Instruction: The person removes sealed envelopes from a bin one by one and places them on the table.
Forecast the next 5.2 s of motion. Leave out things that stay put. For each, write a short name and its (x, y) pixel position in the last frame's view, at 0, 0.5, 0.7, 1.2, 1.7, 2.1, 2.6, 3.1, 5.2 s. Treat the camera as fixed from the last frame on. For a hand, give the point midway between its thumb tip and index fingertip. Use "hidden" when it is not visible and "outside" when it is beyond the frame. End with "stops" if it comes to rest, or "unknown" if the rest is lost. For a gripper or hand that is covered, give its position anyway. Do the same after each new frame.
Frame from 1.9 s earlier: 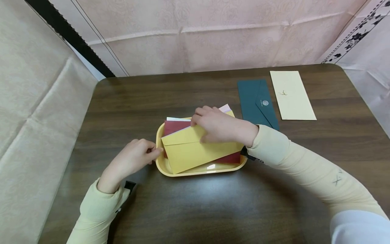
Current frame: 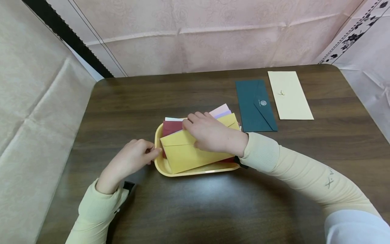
yellow envelope: (202, 145) (203, 147) (203, 148) (203, 149) (204, 152) (204, 152) (206, 144) (213, 139) (301, 146)
right hand: (191, 136) (191, 137) (191, 139) (194, 139) (203, 137) (203, 137) (203, 134) (216, 127) (312, 133)

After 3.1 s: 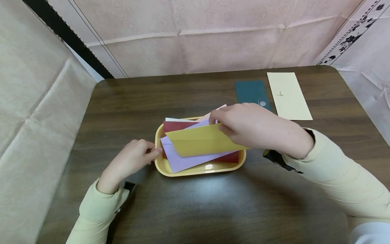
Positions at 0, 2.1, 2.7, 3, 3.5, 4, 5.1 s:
yellow envelope: (213, 139) (300, 145) (299, 152) (291, 153) (285, 152) stops
right hand: (216, 127) (310, 133) (309, 142) (302, 145) (291, 141) (283, 138) (279, 136)

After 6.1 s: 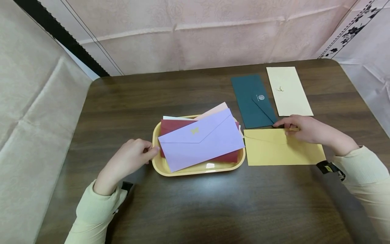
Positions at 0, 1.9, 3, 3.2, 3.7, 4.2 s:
yellow envelope: (283, 146) (285, 148) (294, 144) stops
right hand: (279, 130) (283, 129) (272, 109) (262, 104) (236, 97) (224, 105)

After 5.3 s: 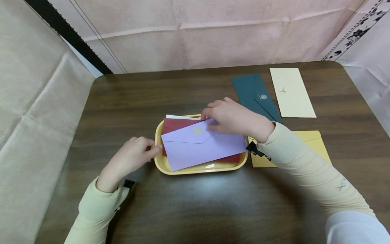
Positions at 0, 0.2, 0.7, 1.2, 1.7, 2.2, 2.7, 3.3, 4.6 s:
lavender envelope: (204, 141) (203, 141) (203, 141) (203, 141) (204, 148) (205, 150) (204, 149) (208, 138) (206, 110)
right hand: (204, 126) (202, 126) (202, 126) (203, 126) (202, 135) (200, 139) (199, 138) (203, 126) (210, 94)

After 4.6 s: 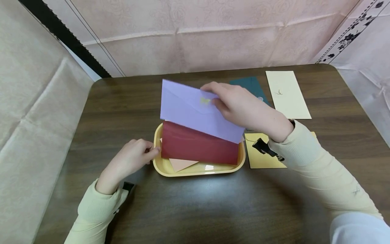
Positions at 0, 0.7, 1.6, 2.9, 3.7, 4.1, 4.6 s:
lavender envelope: (203, 112) (212, 56) (215, 68) (206, 98) stops
right hand: (207, 96) (230, 46) (225, 61) (212, 100) (216, 98) (214, 84) (205, 121)

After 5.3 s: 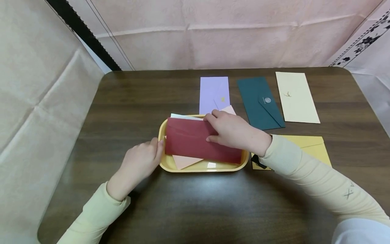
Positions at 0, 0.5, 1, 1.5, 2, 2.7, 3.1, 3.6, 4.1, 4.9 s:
dark red envelope: (204, 140) (203, 141) (203, 141) (204, 141) (205, 139) (212, 125) (221, 117) (221, 127) (213, 166) (208, 198)
right hand: (206, 132) (204, 132) (203, 132) (202, 132) (203, 131) (212, 115) (223, 108) (222, 118) (212, 155) (204, 186)

